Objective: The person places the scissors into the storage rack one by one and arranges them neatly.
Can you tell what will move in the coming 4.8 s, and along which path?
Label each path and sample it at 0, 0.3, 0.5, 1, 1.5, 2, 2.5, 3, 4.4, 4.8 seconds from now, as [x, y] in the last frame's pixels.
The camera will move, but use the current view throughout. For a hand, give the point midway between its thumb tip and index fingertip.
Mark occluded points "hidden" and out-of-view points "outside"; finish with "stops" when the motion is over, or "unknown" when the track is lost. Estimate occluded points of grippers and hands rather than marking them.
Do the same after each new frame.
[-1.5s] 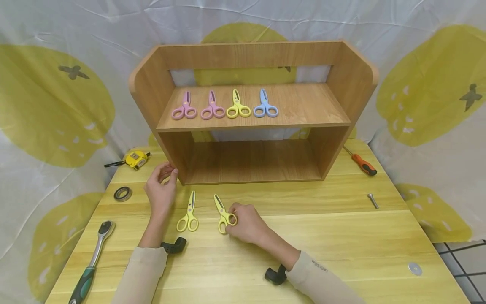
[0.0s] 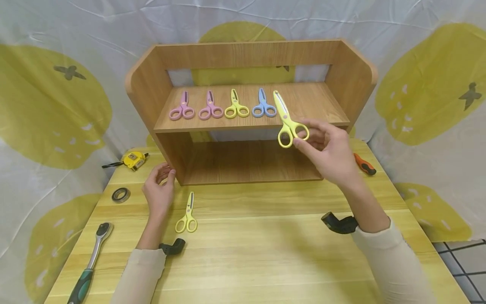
yellow scissors: [289, 124] [298, 102] [295, 100] [289, 102] stops
right hand: [291, 132] [298, 108] [296, 104] [289, 107] [291, 106] [290, 128] [249, 173] [215, 203] [183, 226] [187, 223]

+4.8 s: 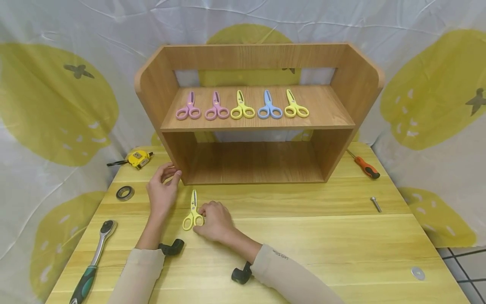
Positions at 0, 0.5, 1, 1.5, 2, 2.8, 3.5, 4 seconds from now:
yellow scissors: [194, 213] [201, 210] [211, 206] [234, 192] [276, 144] [322, 103] stops
right hand: [191, 222] [198, 217] [210, 212] [235, 200] [281, 154] [324, 105] [322, 106] [326, 117]

